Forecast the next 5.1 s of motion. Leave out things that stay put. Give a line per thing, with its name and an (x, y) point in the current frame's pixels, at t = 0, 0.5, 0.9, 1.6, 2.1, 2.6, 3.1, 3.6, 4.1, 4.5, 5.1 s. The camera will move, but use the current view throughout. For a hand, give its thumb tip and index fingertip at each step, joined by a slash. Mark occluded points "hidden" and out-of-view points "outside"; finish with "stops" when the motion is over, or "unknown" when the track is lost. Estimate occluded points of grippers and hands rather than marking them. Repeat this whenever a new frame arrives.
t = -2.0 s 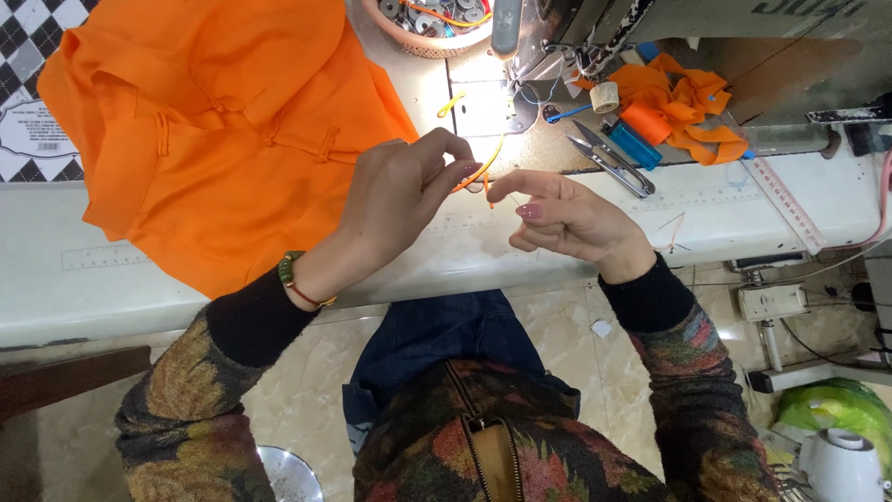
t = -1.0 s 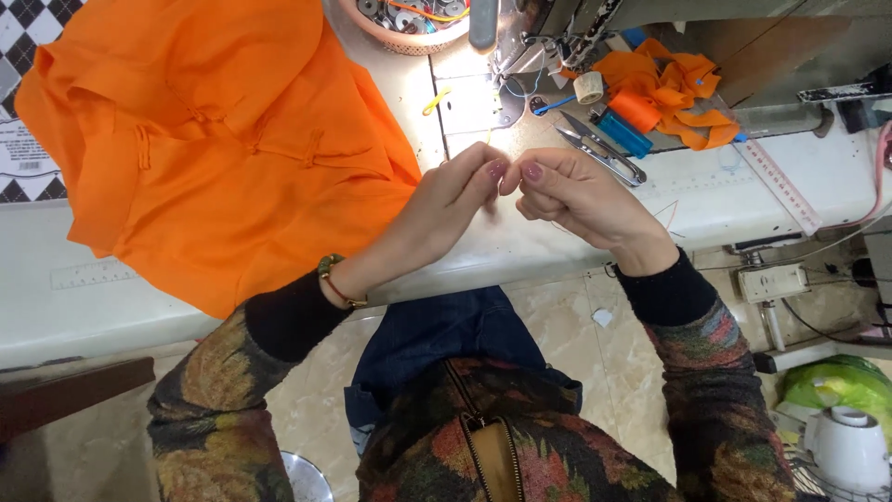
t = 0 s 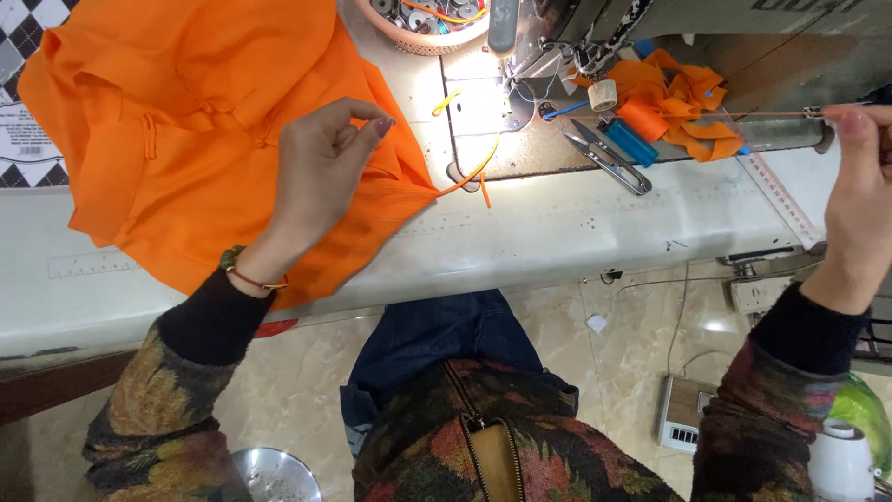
needle with orange thread: (613, 117) (485, 174) (495, 178) (512, 184) (516, 182) (555, 184) (535, 178) (531, 189) (562, 169) (605, 167) (557, 175)
left hand: (384, 121)/(383, 137) (465, 181)/(472, 178) (470, 184)/(474, 180) (423, 168)/(430, 167) (400, 148)/(408, 151) (547, 193)/(553, 178) (523, 187)/(535, 190) (523, 196)/(525, 191) (480, 166)/(474, 184) (484, 179)/(472, 195) (477, 181)/(463, 195)
right hand: (852, 107)/(832, 112) (504, 191)/(489, 144) (491, 185)/(486, 169) (586, 188)/(583, 223) (599, 207)/(594, 220) (553, 185)/(547, 197) (539, 190)/(536, 201) (530, 192)/(527, 202) (650, 163)/(645, 160) (767, 134)/(750, 149) (634, 177)/(634, 165)

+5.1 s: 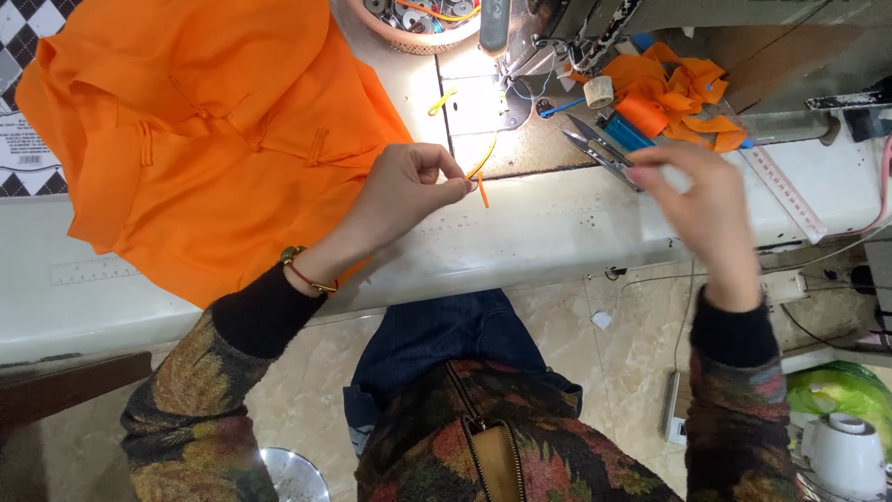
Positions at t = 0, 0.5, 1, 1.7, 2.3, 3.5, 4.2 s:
needle with orange thread: (552, 173) (497, 191) (504, 200) (504, 179) (531, 174) (557, 166) (560, 169)
left hand: (470, 181)/(456, 195) (485, 203)/(490, 200) (493, 201)/(494, 200) (425, 164)/(430, 160) (517, 172)/(530, 181) (485, 166)/(487, 179) (489, 181)/(486, 195)
right hand: (630, 173)/(631, 161) (514, 179)/(491, 173) (508, 202)/(497, 200) (594, 192)/(557, 208) (543, 177)/(524, 199) (627, 155)/(631, 156) (635, 144)/(644, 166)

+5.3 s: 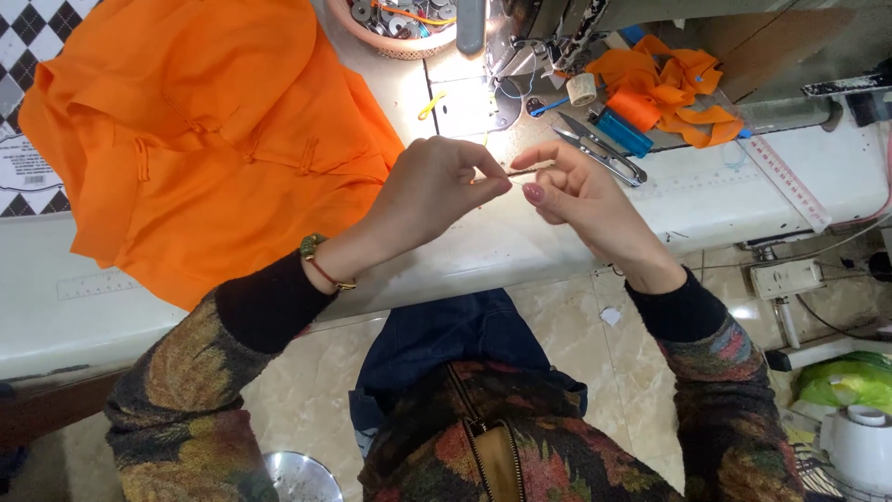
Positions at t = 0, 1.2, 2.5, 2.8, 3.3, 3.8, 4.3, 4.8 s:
needle with orange thread: (521, 173) (544, 184) (508, 187) (505, 191) (505, 185) (506, 189) (505, 178) (474, 160)
left hand: (500, 180)/(502, 177) (481, 177)/(481, 182) (503, 189)/(506, 192) (503, 194)/(499, 197) (492, 210)/(485, 212) (443, 220)/(450, 221) (434, 207)/(443, 213) (412, 141)/(417, 142)
right hand: (524, 188)/(516, 161) (644, 192)/(630, 217) (510, 187)/(496, 156) (508, 200)/(503, 171) (537, 152)/(536, 175) (600, 137)/(591, 164) (620, 130)/(612, 151) (522, 196)/(527, 180)

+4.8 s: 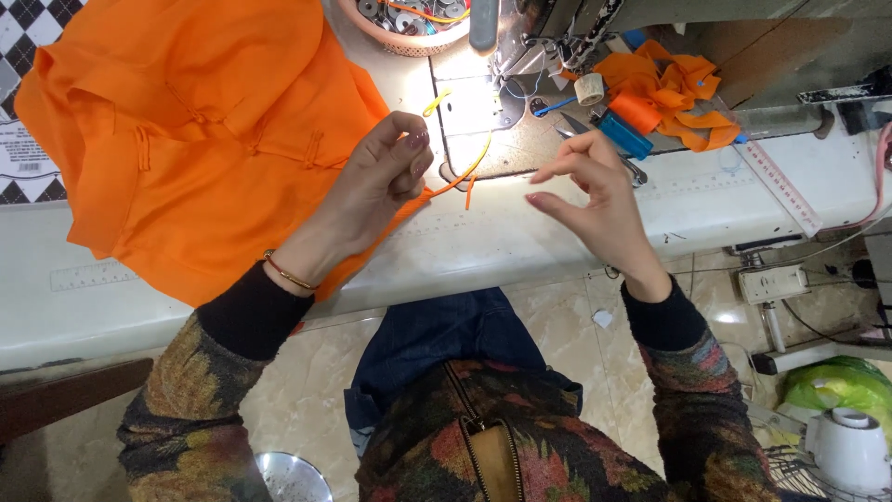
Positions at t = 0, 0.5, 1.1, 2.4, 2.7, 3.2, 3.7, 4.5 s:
needle with orange thread: (481, 156) (479, 155) (486, 160) (495, 192) (497, 182) (505, 180) (509, 167) (503, 173)
left hand: (421, 135)/(425, 137) (416, 125)/(416, 131) (420, 127)/(421, 129) (488, 191)/(487, 186) (479, 185)/(472, 188) (474, 192)/(468, 189) (412, 167)/(389, 169) (418, 170)/(360, 190)
right hand: (527, 194)/(532, 177) (523, 170)/(529, 166) (523, 172)/(524, 171) (502, 189)/(502, 186) (517, 175)/(514, 172) (514, 180)/(530, 152) (585, 157)/(585, 140) (553, 180)/(552, 146)

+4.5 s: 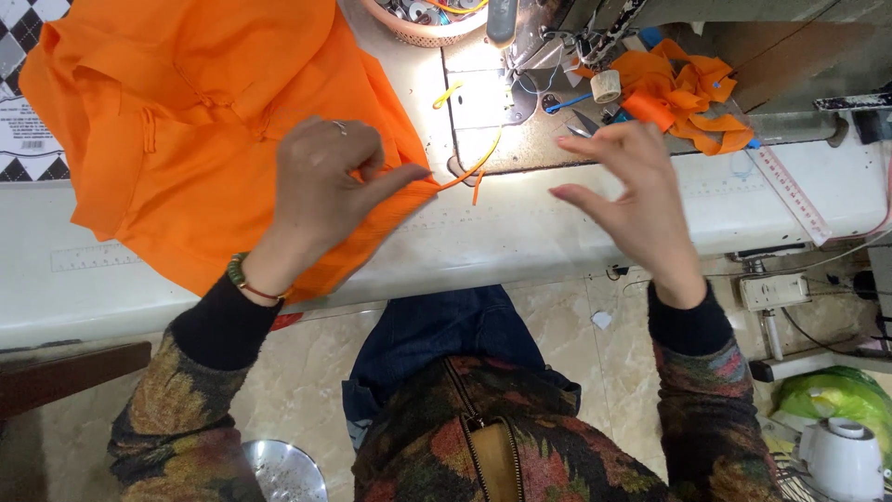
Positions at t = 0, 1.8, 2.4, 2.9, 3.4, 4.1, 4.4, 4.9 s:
needle with orange thread: (509, 170) (638, 155) (807, 166) hidden hidden hidden hidden hidden
small orange fabric button loop: hidden hidden hidden hidden (420, 131) (439, 119) (422, 95) (415, 86)
left hand: (423, 163)/(363, 182) (416, 148)/(422, 135) (398, 138)/(407, 152) (407, 156)/(412, 128) (328, 157)/(332, 148) (437, 120)/(430, 121) (417, 95)/(424, 101) (411, 90)/(418, 95)
right hand: (559, 178)/(560, 144) outside outside unknown

